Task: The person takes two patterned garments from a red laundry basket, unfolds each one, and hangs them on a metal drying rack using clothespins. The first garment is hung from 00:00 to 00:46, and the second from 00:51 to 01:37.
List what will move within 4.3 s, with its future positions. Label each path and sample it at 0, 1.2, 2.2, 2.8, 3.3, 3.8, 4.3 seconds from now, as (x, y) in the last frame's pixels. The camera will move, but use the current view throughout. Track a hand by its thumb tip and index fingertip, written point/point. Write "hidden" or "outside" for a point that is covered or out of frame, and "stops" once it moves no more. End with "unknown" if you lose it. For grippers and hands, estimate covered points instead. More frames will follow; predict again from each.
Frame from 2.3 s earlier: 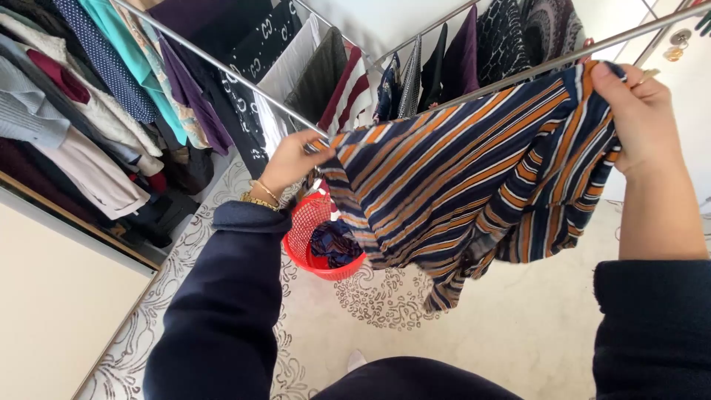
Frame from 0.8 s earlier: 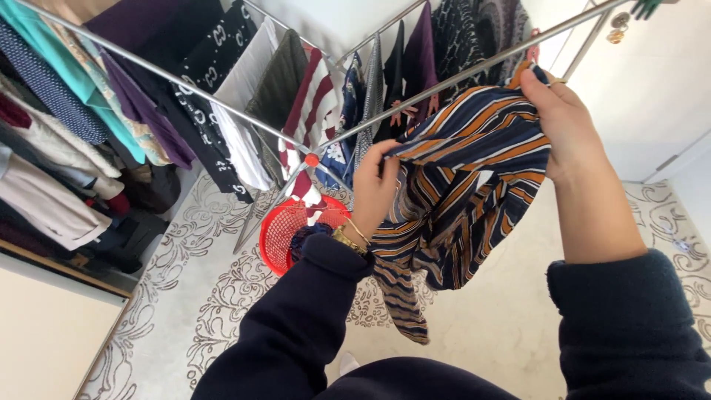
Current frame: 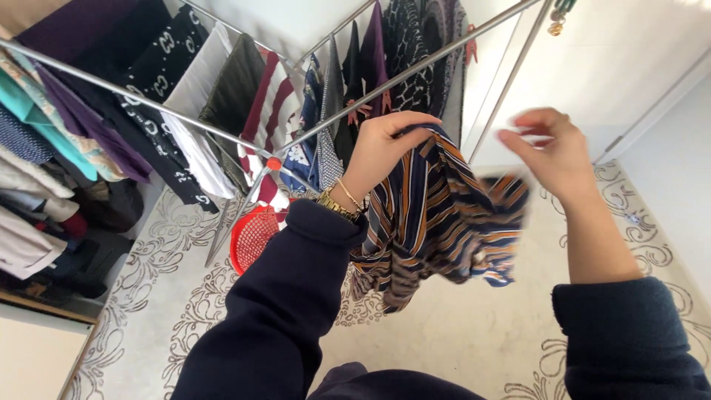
navy and orange striped blouse: (433, 217) (432, 188) (420, 204) (416, 201) (455, 196) (461, 193) (486, 190)
left hand: (427, 130)/(438, 121) (416, 147)/(418, 133) (416, 134)/(435, 123) (422, 152)/(432, 149) (394, 170)/(393, 179) (374, 156)/(373, 165) (388, 187)/(393, 184)
right hand: (503, 133)/(516, 124) (452, 86)/(447, 98) (444, 134)/(446, 132) (450, 121)/(446, 125) (549, 74)/(550, 80) (612, 73)/(612, 83) (685, 75)/(679, 91)

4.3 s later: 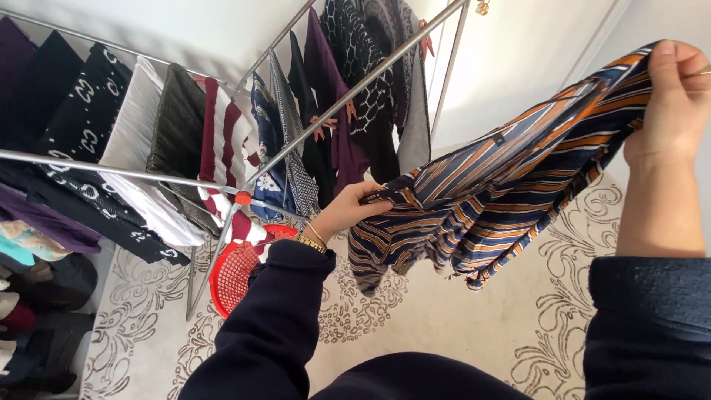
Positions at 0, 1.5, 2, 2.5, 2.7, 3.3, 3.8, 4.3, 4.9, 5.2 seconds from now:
navy and orange striped blouse: (494, 189) (450, 196) (442, 202) (483, 139) (469, 215) (465, 250) (470, 205) (482, 192) (483, 209) (493, 196)
left hand: (389, 205)/(393, 201) (334, 122)/(337, 124) (353, 136)/(356, 128) (386, 173)/(382, 174) (379, 203)/(372, 205) (393, 154)/(386, 159) (390, 124)/(386, 139) (446, 61)/(455, 51) (558, 57)/(557, 22) (578, 80)/(574, 33)
right hand: (665, 43)/(663, 60) (606, 117)/(605, 117) (580, 152)/(576, 156) (580, 229)/(589, 231) (575, 257)/(587, 260) (592, 200)/(594, 192) (619, 149)/(612, 148) (618, 73)/(618, 82) (580, 31)/(573, 35) (573, 31)/(567, 26)

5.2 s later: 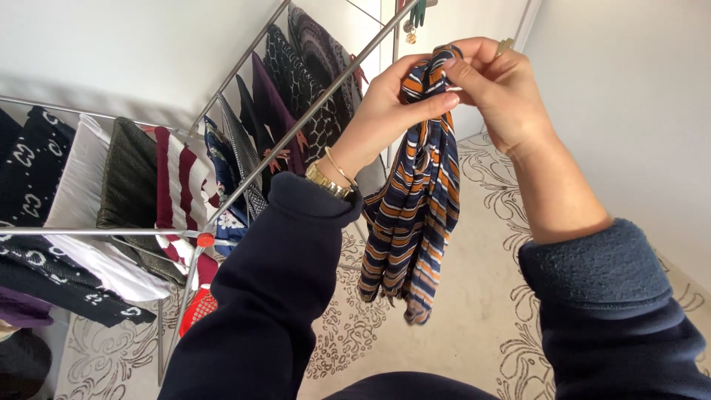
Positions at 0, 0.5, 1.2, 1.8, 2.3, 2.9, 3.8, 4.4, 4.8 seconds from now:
navy and orange striped blouse: (417, 200) (420, 181) (459, 136) (457, 120) (414, 115) (331, 56) outside outside (303, 11)
left hand: (454, 99)/(447, 64) (456, 68)/(455, 68) outside outside outside (148, 28)/(162, 29) outside outside outside
right hand: (446, 63)/(442, 59) (486, 77)/(482, 65) (401, 207)/(484, 178) (421, 176)/(435, 177) (437, 170)/(439, 168) (444, 72)/(445, 55) outside outside (365, 4)/outside

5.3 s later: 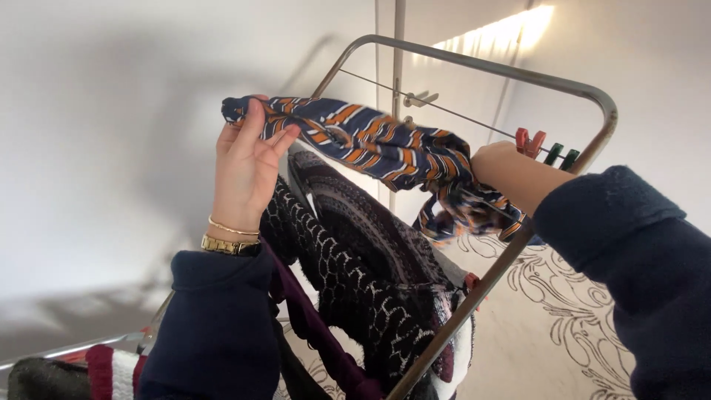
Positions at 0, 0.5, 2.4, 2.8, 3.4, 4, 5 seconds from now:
navy and orange striped blouse: (389, 150) (435, 180) (448, 198) (446, 195) (436, 192) (448, 176) (445, 178)
left hand: (254, 101)/(264, 104) (365, 87)/(371, 85) (464, 127)/(459, 129) (462, 127)/(460, 129) (455, 131)/(447, 133) (394, 99)/(405, 82) (314, 65)/(327, 48)

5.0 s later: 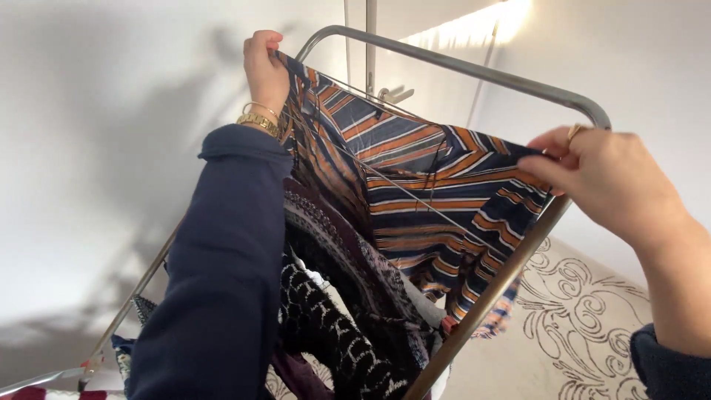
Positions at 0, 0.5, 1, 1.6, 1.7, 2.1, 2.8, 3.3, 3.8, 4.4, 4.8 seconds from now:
navy and orange striped blouse: (417, 194) (410, 185) (415, 171) (388, 223) (371, 228) (311, 231) (304, 258) (319, 242) (348, 242) (380, 224) (386, 209)
left hand: (266, 59)/(280, 40) (270, 46)/(283, 42) (255, 29)/(261, 26) (180, 64)/(180, 65) (164, 79)/(169, 85) (132, 159)/(147, 159) (134, 219)/(149, 215) (147, 212)/(159, 210) (210, 160)/(221, 159) (326, 173)/(329, 171) (340, 186)/(342, 186)
right hand: (526, 161)/(532, 158) (553, 131)/(557, 129) (551, 128)/(557, 127) (471, 228)/(482, 218) (445, 254)/(471, 263) (341, 386)/(344, 382) outside (342, 367)/(343, 355) (403, 303)/(394, 294) (412, 274)/(422, 271) (438, 271)/(440, 276)

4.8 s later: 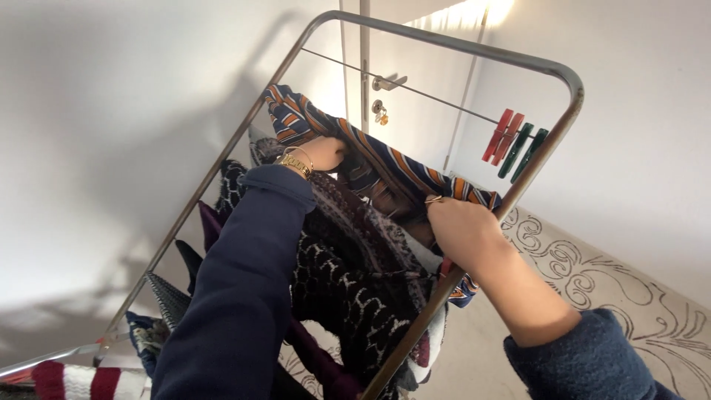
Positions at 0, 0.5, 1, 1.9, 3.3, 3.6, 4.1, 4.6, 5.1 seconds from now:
navy and orange striped blouse: (389, 172) (396, 183) (429, 204) (390, 163) (374, 161) (374, 160) (389, 176) (367, 162) (370, 161)
left hand: (345, 156)/(346, 157) (357, 174)/(340, 183) (434, 179)/(431, 190) (486, 157)/(487, 157) (453, 183)/(451, 151) (430, 168)/(430, 156) (392, 179)/(383, 175) (430, 225)/(413, 223) (453, 219)/(429, 226)
right hand: (439, 220)/(441, 226) (524, 215)/(518, 213) (481, 241)/(493, 227) (479, 180)/(479, 182) (474, 161)/(473, 154) (493, 170)/(489, 166) (501, 204)/(493, 206) (502, 222)/(494, 229) (502, 224)/(495, 229)

